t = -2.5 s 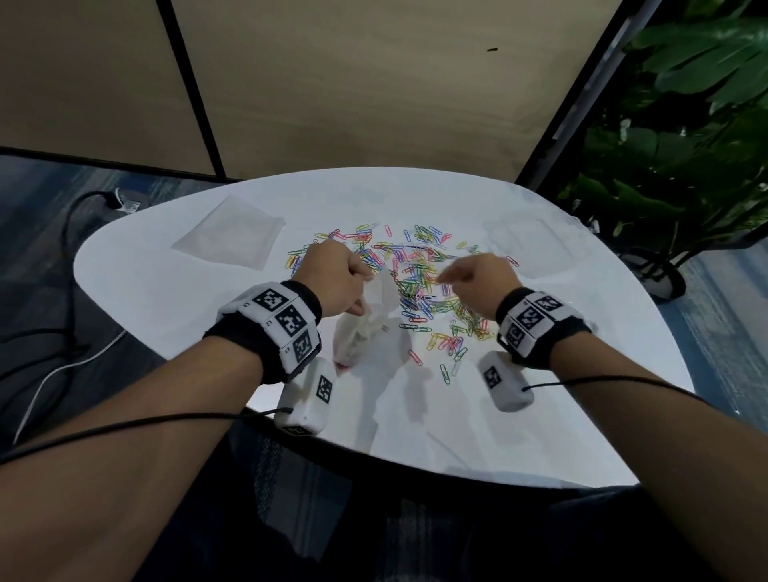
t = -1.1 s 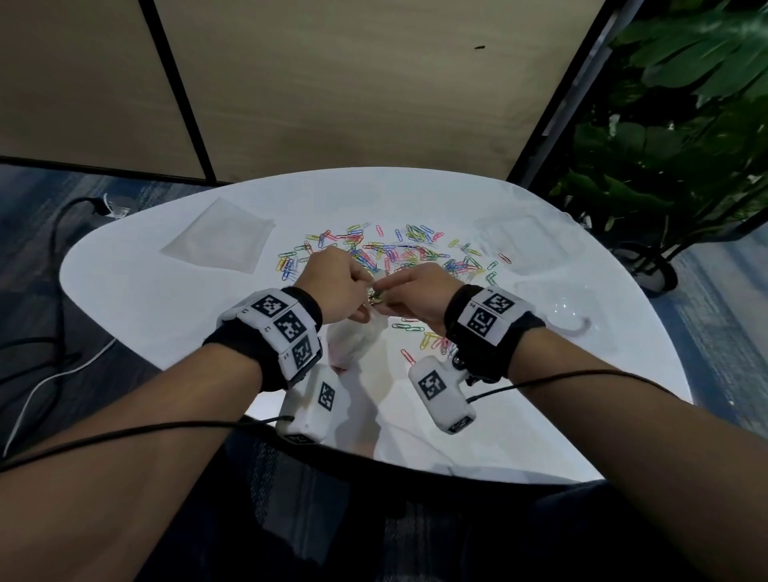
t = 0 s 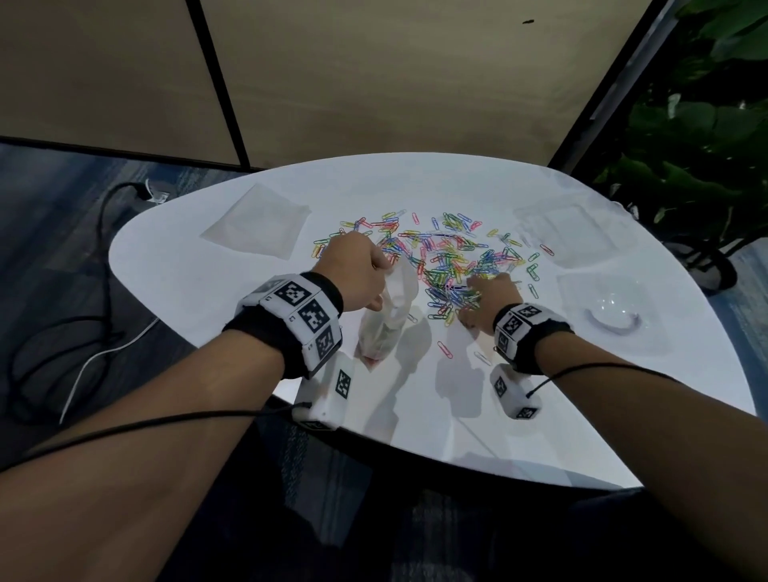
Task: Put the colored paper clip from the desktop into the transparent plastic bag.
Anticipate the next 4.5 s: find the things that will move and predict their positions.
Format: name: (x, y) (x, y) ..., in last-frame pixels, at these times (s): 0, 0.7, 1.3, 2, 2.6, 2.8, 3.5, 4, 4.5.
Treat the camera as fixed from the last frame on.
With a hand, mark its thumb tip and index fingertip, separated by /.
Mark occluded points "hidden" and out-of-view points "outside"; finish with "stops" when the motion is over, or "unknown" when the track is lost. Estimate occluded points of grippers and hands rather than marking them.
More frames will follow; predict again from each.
left hand: (370, 270)/(387, 269) (383, 272)/(401, 271) (387, 272)/(403, 277) (373, 271)/(392, 268) (369, 272)/(385, 271) (368, 273)/(385, 271) (363, 268)/(381, 266) (350, 265)/(367, 264) (350, 266)/(367, 266)
right hand: (465, 313)/(472, 284) (446, 255)/(439, 251) (411, 285)/(400, 284) (478, 351)/(487, 299) (469, 304)/(463, 313) (481, 294)/(478, 291) (478, 360)/(487, 307) (424, 321)/(461, 281) (454, 297)/(456, 298)

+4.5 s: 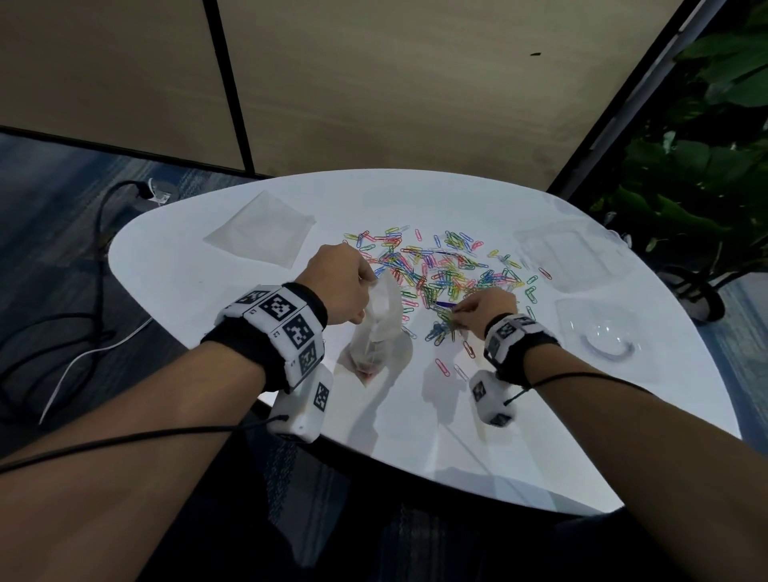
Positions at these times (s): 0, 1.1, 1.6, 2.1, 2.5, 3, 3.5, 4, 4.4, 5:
colored paper clips: (442, 274) (444, 278) (434, 269) (437, 271) (431, 264) (431, 264) (441, 272) (438, 265) (434, 266) (422, 252)
left hand: (355, 279)/(371, 280) (361, 283)/(377, 287) (353, 282)/(365, 281) (363, 284)/(375, 283) (363, 282)/(379, 285) (363, 280)/(382, 295) (359, 278)/(376, 277) (351, 283)/(368, 282) (346, 281)/(361, 279) (352, 282)/(371, 285)
right hand: (454, 315)/(456, 316) (455, 392)/(478, 337) (433, 308)/(440, 288) (466, 296)/(472, 313) (435, 249)/(428, 256) (390, 297)/(377, 302) (464, 326)/(491, 295) (412, 310)/(422, 275) (432, 308)/(429, 313) (387, 263)/(384, 264)

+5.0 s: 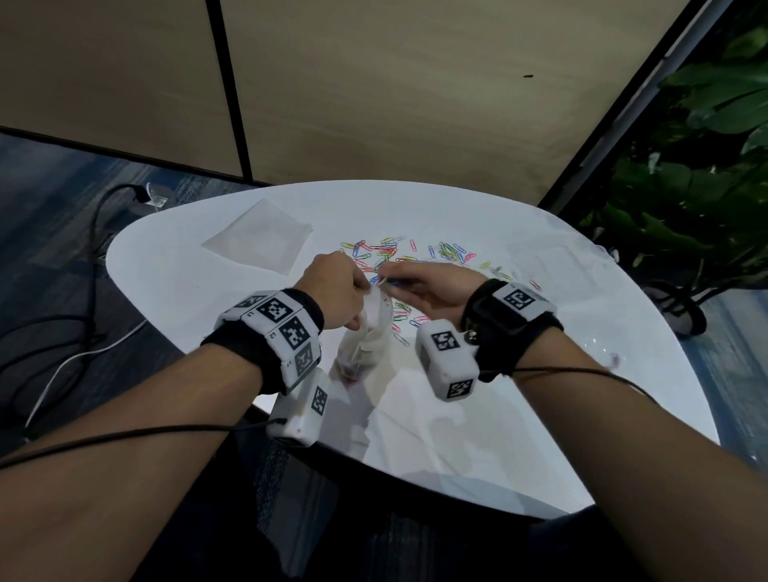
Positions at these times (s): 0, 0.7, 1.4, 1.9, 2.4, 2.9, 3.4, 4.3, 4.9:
colored paper clips: (414, 262) (414, 262) (427, 282) (434, 275) (434, 275) (435, 277) (432, 275) (423, 276) (423, 276)
left hand: (349, 289)/(367, 293) (342, 282)/(359, 282) (343, 289)/(357, 288) (355, 292)/(371, 290) (362, 290)/(375, 302) (352, 280)/(371, 282) (364, 284)/(377, 284) (359, 286)/(378, 285) (366, 287)/(382, 287)
right hand: (383, 272)/(381, 273) (388, 292)/(374, 290) (477, 311)/(470, 307) (479, 282)/(479, 278) (386, 308)/(378, 301) (473, 325)/(492, 295) (449, 321)/(455, 308) (419, 265)/(413, 267) (384, 293)/(377, 308)

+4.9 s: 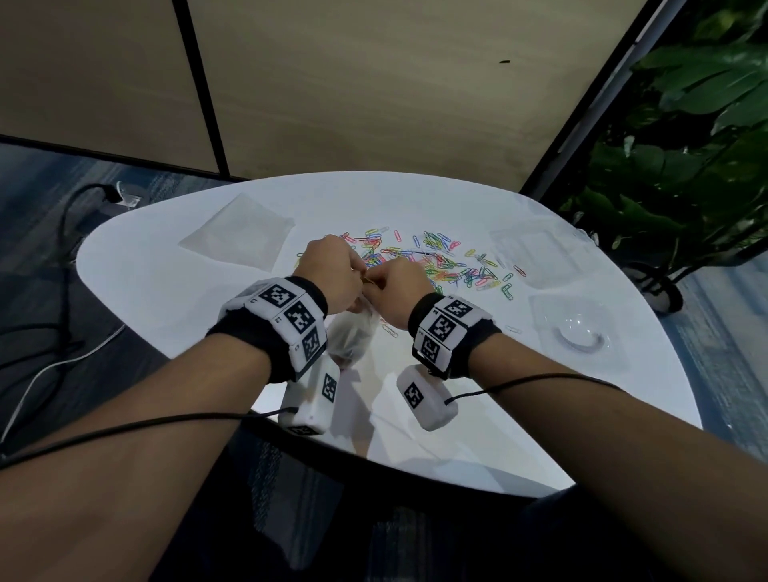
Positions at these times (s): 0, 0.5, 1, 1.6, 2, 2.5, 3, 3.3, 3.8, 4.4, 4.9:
transparent plastic bag: (350, 331) (360, 325) (367, 327) (363, 327) (365, 322) (358, 321) (364, 320) (353, 325) (351, 326) (361, 333) (359, 323)
colored paper clips: (422, 258) (422, 258) (414, 267) (416, 266) (397, 259) (397, 259) (409, 263) (396, 262) (396, 255) stops
right hand: (370, 285)/(364, 301) (435, 264)/(416, 260) (487, 273)/(501, 259) (475, 284)/(476, 282) (432, 251)/(428, 252) (403, 259)/(394, 257) (445, 288)/(467, 280) (425, 281)/(429, 265) (439, 274)/(440, 270) (375, 300)/(365, 294) (439, 264)/(423, 264)

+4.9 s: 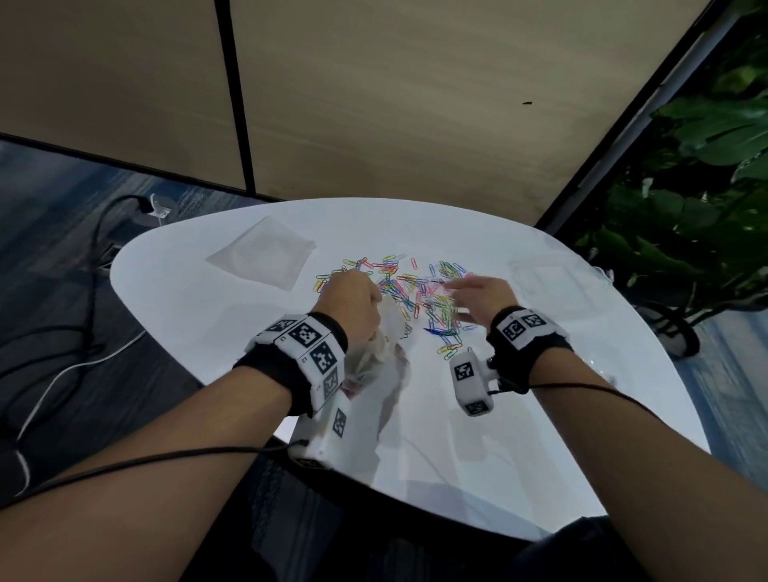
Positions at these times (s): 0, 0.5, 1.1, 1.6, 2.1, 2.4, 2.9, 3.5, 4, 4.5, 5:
transparent plastic bag: (373, 350) (371, 349) (367, 351) (367, 348) (369, 352) (370, 351) (363, 346) (318, 321) (287, 323) (281, 335) (304, 325)
colored paper clips: (420, 294) (421, 297) (407, 296) (414, 289) (414, 289) (414, 289) (414, 289) (396, 299) (396, 292) (396, 292) (391, 300)
left hand: (367, 303)/(380, 303) (364, 311)/(377, 302) (363, 305)/(375, 305) (359, 305)/(371, 302) (368, 307)/(383, 307) (370, 307)/(383, 309) (357, 294)/(363, 295) (297, 276)/(309, 289) (279, 283)/(292, 291) (287, 282)/(302, 290) (294, 281)/(306, 289)
right hand: (455, 296)/(439, 295) (491, 324)/(506, 308) (445, 287)/(441, 279) (461, 264)/(462, 265) (396, 301)/(392, 304) (376, 316)/(375, 317) (444, 309)/(441, 298) (440, 328)/(430, 307) (438, 296)/(439, 302) (304, 298)/(305, 296) (444, 360)/(467, 309)

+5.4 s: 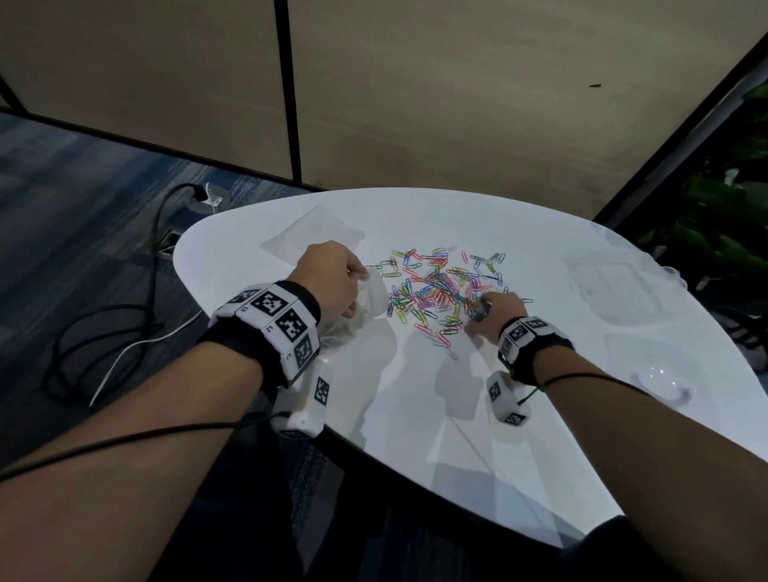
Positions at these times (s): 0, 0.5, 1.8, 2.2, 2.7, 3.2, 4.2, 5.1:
transparent plastic bag: (354, 312) (356, 313) (341, 311) (328, 310) (332, 310) (337, 312) (321, 305) (330, 310)
colored paper clips: (439, 290) (437, 290) (435, 291) (424, 281) (417, 281) (390, 296) (405, 294) (430, 302)
left hand: (352, 268)/(363, 277) (353, 270)/(362, 279) (327, 270)/(342, 273) (311, 266)/(324, 269) (316, 267)/(328, 272) (327, 268)/(340, 274) (299, 260)/(314, 264) (317, 269)/(329, 274)
right hand: (468, 328)/(481, 310) (476, 310)/(467, 313) (439, 371)/(481, 318) (407, 313)/(424, 283) (429, 297)/(428, 299) (376, 251)/(373, 252) (379, 264)/(383, 254) (422, 270)/(424, 273)

